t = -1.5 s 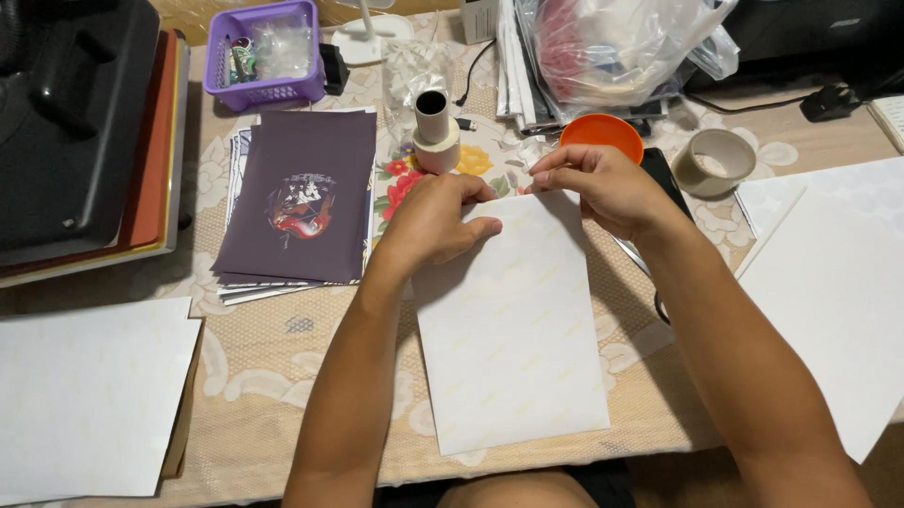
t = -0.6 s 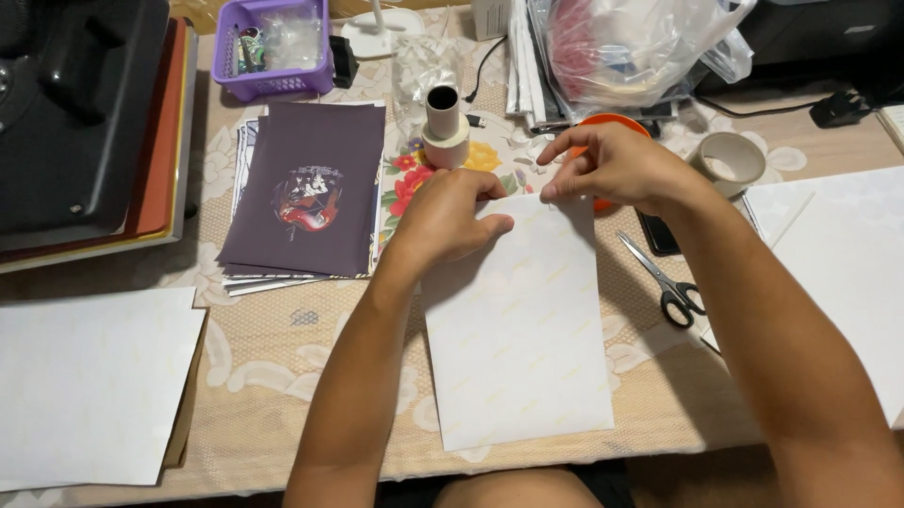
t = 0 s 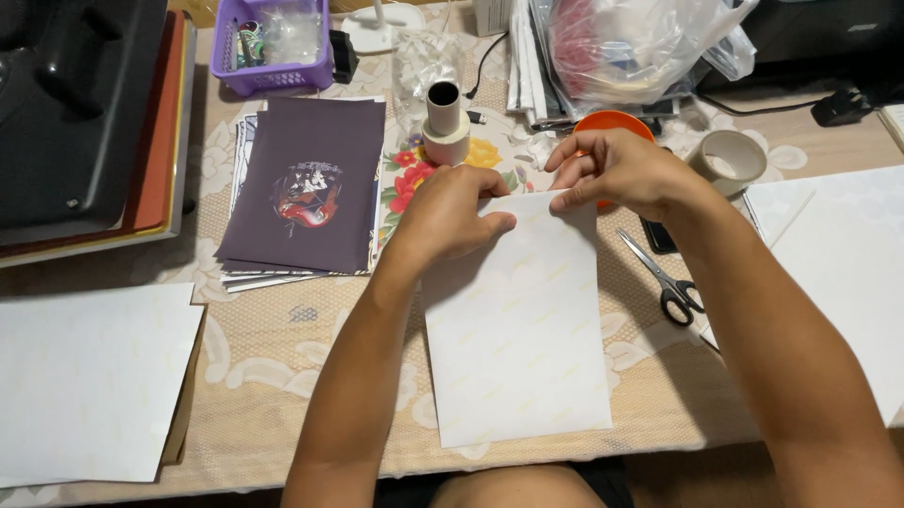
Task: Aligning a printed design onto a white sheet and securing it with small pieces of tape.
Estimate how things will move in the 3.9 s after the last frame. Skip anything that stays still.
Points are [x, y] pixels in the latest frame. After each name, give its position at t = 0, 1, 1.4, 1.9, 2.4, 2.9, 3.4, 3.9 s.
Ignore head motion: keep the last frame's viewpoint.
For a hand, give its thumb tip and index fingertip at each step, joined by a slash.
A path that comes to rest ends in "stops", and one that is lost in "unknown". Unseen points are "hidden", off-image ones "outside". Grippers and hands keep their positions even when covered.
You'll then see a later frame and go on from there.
white sheet with faint yellow watermark: [516, 320] [516, 315] [517, 310] [474, 213] [476, 228] [490, 304] [486, 315] [505, 321]
left hand: [508, 225]/[509, 201] [473, 212]/[475, 200] [472, 204]/[473, 194] [363, 147]/[356, 138] [353, 292]/[351, 252] [398, 326]/[406, 306] [421, 316]/[423, 313] [425, 231]/[414, 209]
right hand: [556, 215]/[547, 173] [563, 201]/[562, 164] [565, 186]/[563, 152] [574, 290]/[567, 251] [586, 247]/[587, 205] [551, 244]/[517, 206] [566, 244]/[564, 220] [569, 253]/[568, 232]

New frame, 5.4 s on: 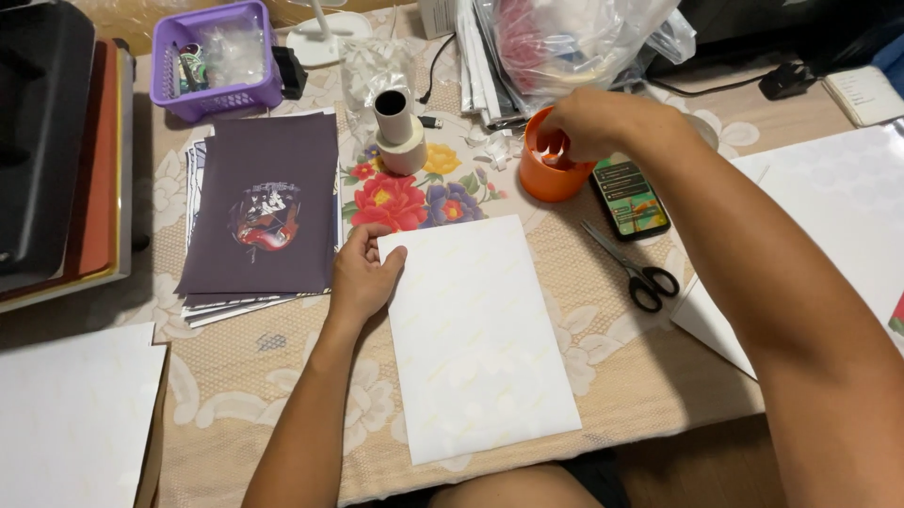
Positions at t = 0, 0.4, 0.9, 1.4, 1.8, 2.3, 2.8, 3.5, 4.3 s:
small white piece of tape: hidden hidden hidden hidden [558, 152] [574, 123] [475, 267] [467, 285] [466, 293]
left hand: [400, 251]/[390, 237] [400, 256]/[387, 235] [391, 249]/[376, 223] [389, 239]/[379, 221] [392, 238]/[382, 223] [386, 241]/[378, 233] [464, 276]/[466, 263] [462, 274]/[466, 273] [463, 288]/[466, 291]
right hand: [583, 146]/[560, 150] [556, 172]/[551, 164] [562, 167]/[561, 162] [549, 157]/[579, 154] [575, 151]/[570, 146] [571, 132]/[572, 121] [472, 280]/[475, 247] [472, 287]/[482, 268] [475, 286]/[468, 286]

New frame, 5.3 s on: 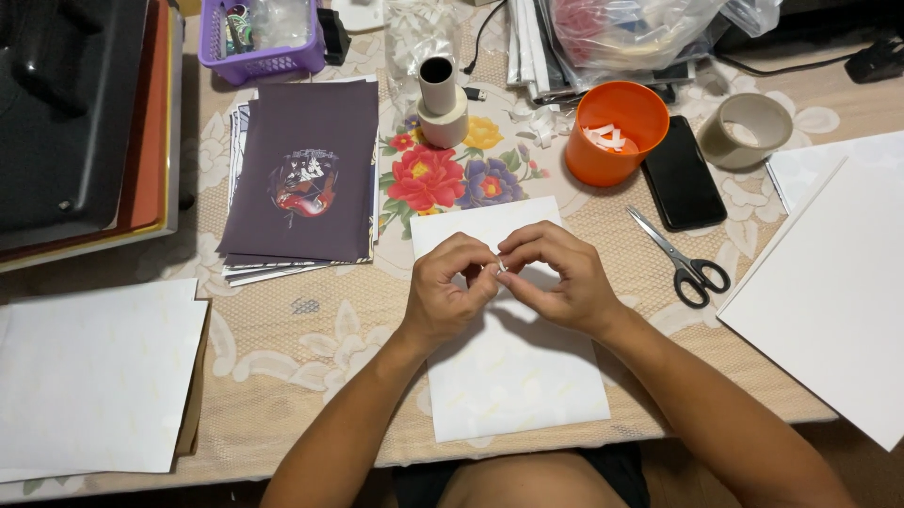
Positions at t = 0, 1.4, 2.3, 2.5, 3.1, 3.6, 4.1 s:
small white piece of tape: [501, 265] [569, 202] [586, 178] [587, 178] [593, 153] [556, 165] [557, 170]
left hand: [498, 264]/[499, 270] [531, 118]/[512, 141] [502, 272]/[489, 206] [502, 273]/[491, 208] [529, 210]/[524, 194] [535, 214]/[518, 196] [533, 214]/[525, 190]
right hand: [501, 275]/[505, 264] [584, 199]/[568, 212] [593, 184]/[561, 201] [592, 181]/[555, 202] [607, 151]/[604, 143] [563, 165]/[545, 158] [570, 171]/[546, 170]

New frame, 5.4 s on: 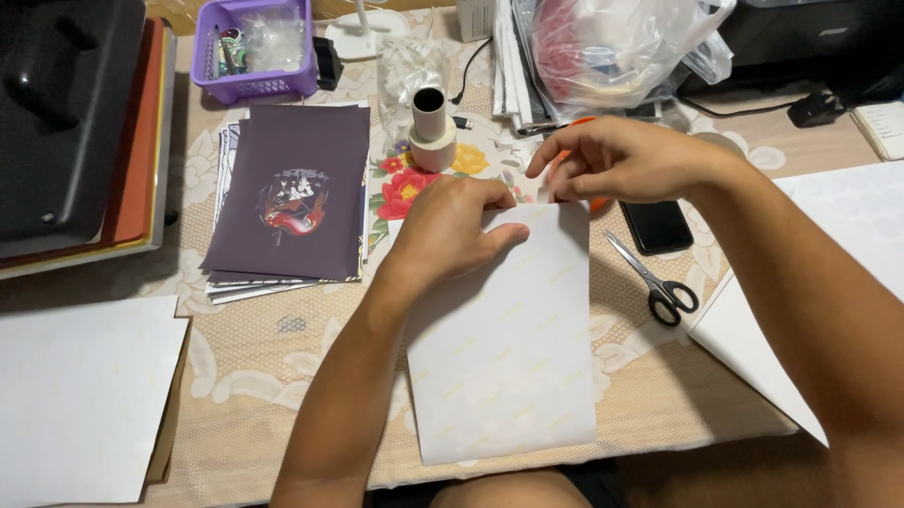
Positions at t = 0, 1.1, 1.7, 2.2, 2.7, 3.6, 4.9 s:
white sheet with faint yellow watermark: [500, 333] [500, 330] [499, 316] [512, 318] [515, 315] [507, 283] [508, 337]
small white piece of tape: [545, 190] [535, 206] hidden hidden hidden hidden hidden
left hand: [520, 230]/[513, 206] [517, 227]/[510, 210] [505, 222]/[499, 204] [509, 222]/[502, 201] [517, 220]/[510, 201] [419, 193]/[416, 176] [424, 252]/[420, 235]
right hand: [561, 196]/[530, 182] [544, 214]/[524, 179] [574, 174]/[555, 154] [603, 275]/[598, 282] [621, 324]/[642, 267] [564, 173]/[574, 153] [588, 166]/[582, 153]

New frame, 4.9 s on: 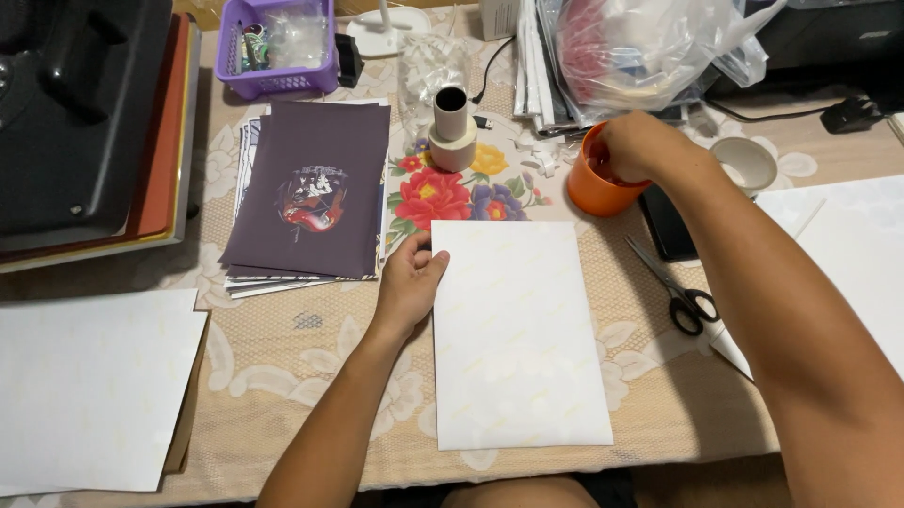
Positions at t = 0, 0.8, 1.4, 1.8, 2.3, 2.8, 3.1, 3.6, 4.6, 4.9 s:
small white piece of tape: hidden [611, 148] [624, 155] [574, 247] [591, 258] [579, 267] [587, 270] [581, 271] [650, 303] [615, 366]
left hand: [444, 254]/[440, 237] [441, 260]/[429, 245] [443, 265]/[421, 246] [552, 277]/[542, 235] [576, 262]/[580, 255] [565, 270]/[574, 266] [573, 272]/[587, 272] [576, 279]/[585, 277] [516, 234]/[517, 238] [522, 149]/[528, 161]
right hand: [610, 171]/[605, 158] [611, 160]/[618, 147] [627, 167]/[626, 143] [571, 261]/[587, 226] [597, 255]/[605, 238] [593, 260]/[582, 261] [591, 268]/[586, 263] [588, 278]/[583, 275] [663, 298]/[648, 297] [631, 354]/[607, 357]

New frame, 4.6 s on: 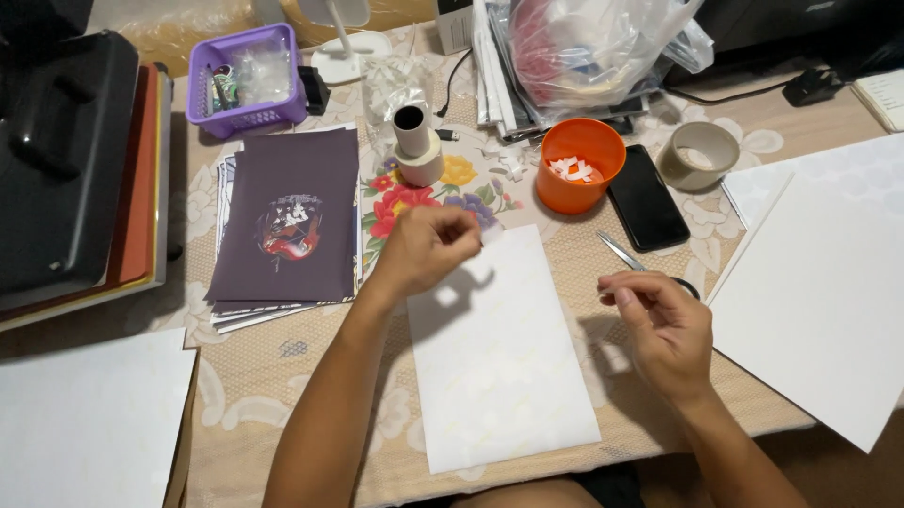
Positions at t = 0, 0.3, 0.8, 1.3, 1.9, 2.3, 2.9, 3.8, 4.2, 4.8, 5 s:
white sheet with faint yellow watermark: [500, 347] [500, 347] [500, 347] [494, 349] [497, 351] [495, 340] [486, 339] [480, 345] [482, 344] [478, 348] [476, 350]
small white piece of tape: [610, 294] [588, 359] [629, 346] [596, 320] [571, 327] [566, 301] [563, 279] [425, 215] [425, 215] [420, 218] [425, 210]
left hand: [475, 239]/[478, 243] [483, 154]/[490, 165] [451, 273]/[433, 238] [452, 301]/[443, 244] [457, 301]/[439, 248] [446, 283]/[441, 222] [418, 268]/[420, 240] [418, 270]/[424, 263] [420, 271]/[426, 246] [418, 263]/[424, 265] [419, 266]/[424, 270]
right hand: [621, 287]/[608, 288] [602, 345]/[581, 351] [630, 342]/[590, 346] [598, 321]/[555, 314] [581, 337]/[565, 314] [574, 295]/[545, 282] [576, 279]/[580, 249] [438, 212]/[405, 207] [433, 209]/[405, 205] [433, 220]/[411, 215] [451, 242]/[419, 223]

